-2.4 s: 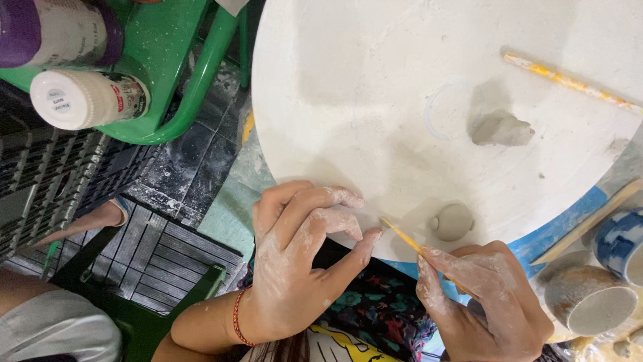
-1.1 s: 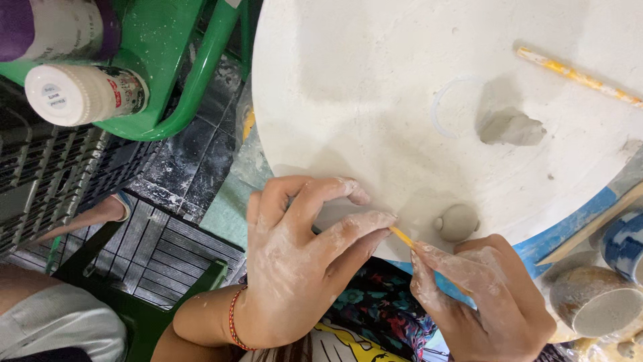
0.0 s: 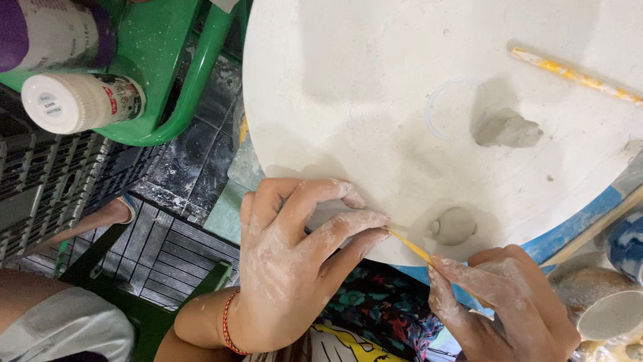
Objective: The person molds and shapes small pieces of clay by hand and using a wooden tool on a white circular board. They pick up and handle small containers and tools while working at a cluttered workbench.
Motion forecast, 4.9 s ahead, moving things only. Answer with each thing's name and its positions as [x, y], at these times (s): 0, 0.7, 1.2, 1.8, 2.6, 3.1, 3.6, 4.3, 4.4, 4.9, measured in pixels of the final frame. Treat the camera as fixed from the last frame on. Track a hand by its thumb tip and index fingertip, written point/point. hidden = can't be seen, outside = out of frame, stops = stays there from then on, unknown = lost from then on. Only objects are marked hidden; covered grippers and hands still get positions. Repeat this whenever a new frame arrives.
yellow clay sculpting tool: [434, 263] [431, 264] [462, 246] [487, 211] stops
tiny gray clay piece: [388, 227] [385, 227] [524, 342] outside hidden hidden hidden hidden hidden hidden
left hand: [380, 238]/[377, 215] [379, 240]/[376, 217] [369, 245]/[368, 235] outside unknown
right hand: [427, 274]/[447, 258] [424, 267]/[448, 255] [454, 247]/[477, 241] unknown

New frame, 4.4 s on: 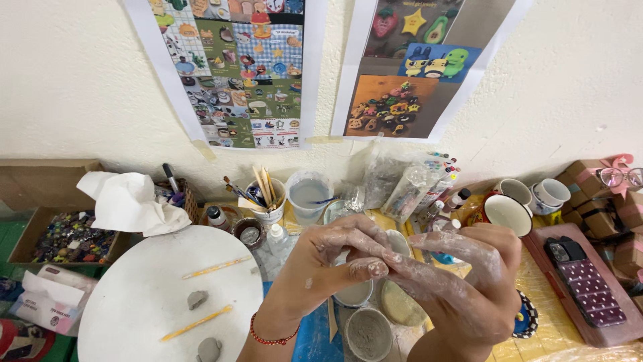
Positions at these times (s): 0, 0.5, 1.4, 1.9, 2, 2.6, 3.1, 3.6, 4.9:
tiny gray clay piece: hidden hidden hidden [374, 236] [371, 232] [375, 237] [374, 228] [388, 223] [365, 225]
left hand: [379, 272]/[386, 261] [378, 270]/[391, 259] [366, 249]/[381, 236] [361, 246]/[372, 235] [359, 242]/[370, 235] [366, 250]/[375, 233] [365, 245]/[375, 231] [371, 243]/[380, 225] [362, 241]/[363, 226]
right hand: [383, 285]/[404, 256] [381, 277]/[405, 260] [381, 258]/[397, 240] [378, 249]/[391, 229] [374, 248]/[388, 229] [381, 247]/[384, 226] [380, 238]/[389, 218] [394, 221]/[403, 214] [359, 232]/[368, 216]

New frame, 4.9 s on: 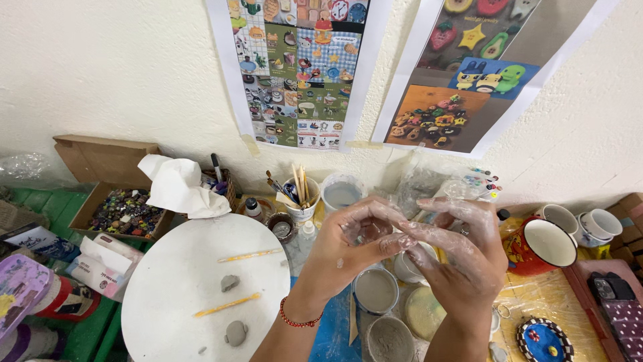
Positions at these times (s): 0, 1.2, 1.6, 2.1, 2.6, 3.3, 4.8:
tiny gray clay piece: [408, 231] [407, 222] [408, 222] [410, 221] [417, 222] [330, 337] [276, 324]
left hand: [404, 247]/[405, 232] [400, 234]/[409, 227] [401, 235]/[406, 223] [396, 234]/[404, 221] [406, 237]/[408, 223] [316, 348]/[328, 324] [267, 334]/[280, 314]
right hand: [400, 238]/[413, 222] [404, 233]/[416, 215] [408, 234]/[409, 208] [408, 230]/[425, 217] [414, 226]/[429, 217] outside/[339, 354] [285, 342]/[279, 333]

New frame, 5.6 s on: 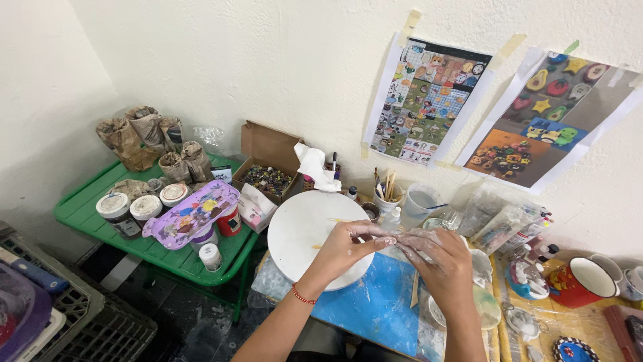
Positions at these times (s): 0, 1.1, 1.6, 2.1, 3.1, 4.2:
tiny gray clay piece: [397, 238] [388, 239] [365, 249] [343, 261] hidden hidden
left hand: [388, 244]/[391, 240] [383, 245]/[385, 241] [359, 256]/[361, 250] [340, 267]/[339, 260] [337, 281]/[326, 247] [227, 176]/[226, 167]
right hand: [403, 247]/[403, 237] [394, 249]/[396, 238] [374, 258]/[372, 248] [354, 268]/[348, 257] [345, 273]/[341, 261] [239, 176]/[235, 164]

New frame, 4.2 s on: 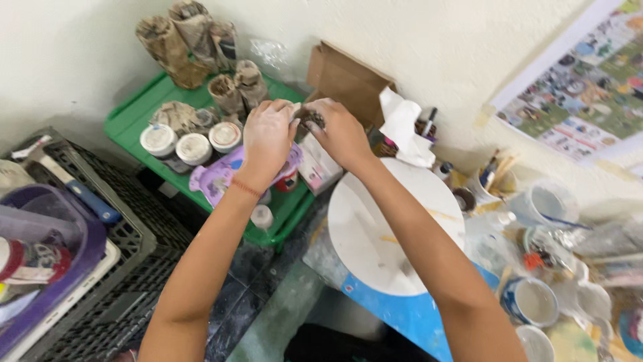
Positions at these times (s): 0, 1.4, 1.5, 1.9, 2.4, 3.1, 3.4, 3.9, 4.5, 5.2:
blue Mont Marte paint tube: hidden [59, 184] [42, 202] outside [6, 240] [23, 233] [33, 230] hidden hidden hidden
left hand: [295, 123]/[296, 110] [62, 168]/[54, 162] [43, 185]/[36, 178] outside outside [56, 167]/[53, 173] [282, 106]/[279, 101] [443, 199]/[450, 184] [401, 246]/[410, 228] [399, 245]/[403, 226]
right hand: [311, 126]/[308, 108] [72, 160]/[68, 154] [58, 178]/[53, 171] [23, 215]/outside [6, 231]/outside [90, 174]/[65, 157] [305, 120]/[291, 94] [465, 203]/[464, 186] [427, 271]/[430, 254] [415, 252]/[417, 234]

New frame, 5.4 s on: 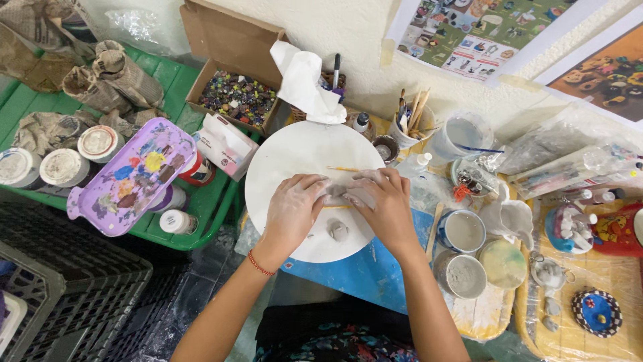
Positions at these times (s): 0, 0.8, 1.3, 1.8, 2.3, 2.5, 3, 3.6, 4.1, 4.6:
round gray clay figure: [338, 230] [338, 230] [338, 230] [521, 279] [524, 280] [517, 275] [510, 267] stops
left hand: [325, 198]/[327, 182] [332, 239]/[324, 213] [345, 251]/[337, 225] [511, 293]/[528, 266] [521, 292]/[533, 264] [514, 288]/[525, 260] [502, 283]/[520, 253] [496, 283]/[513, 253] stops
right hand: [350, 202]/[350, 187] [350, 222]/[354, 201] [370, 242]/[367, 224] [526, 291]/[526, 279] [518, 293]/[534, 282] [513, 283]/[530, 275] [513, 273]/[525, 270] [505, 270]/[517, 268] [507, 272]/[514, 270] [506, 272]/[520, 270]

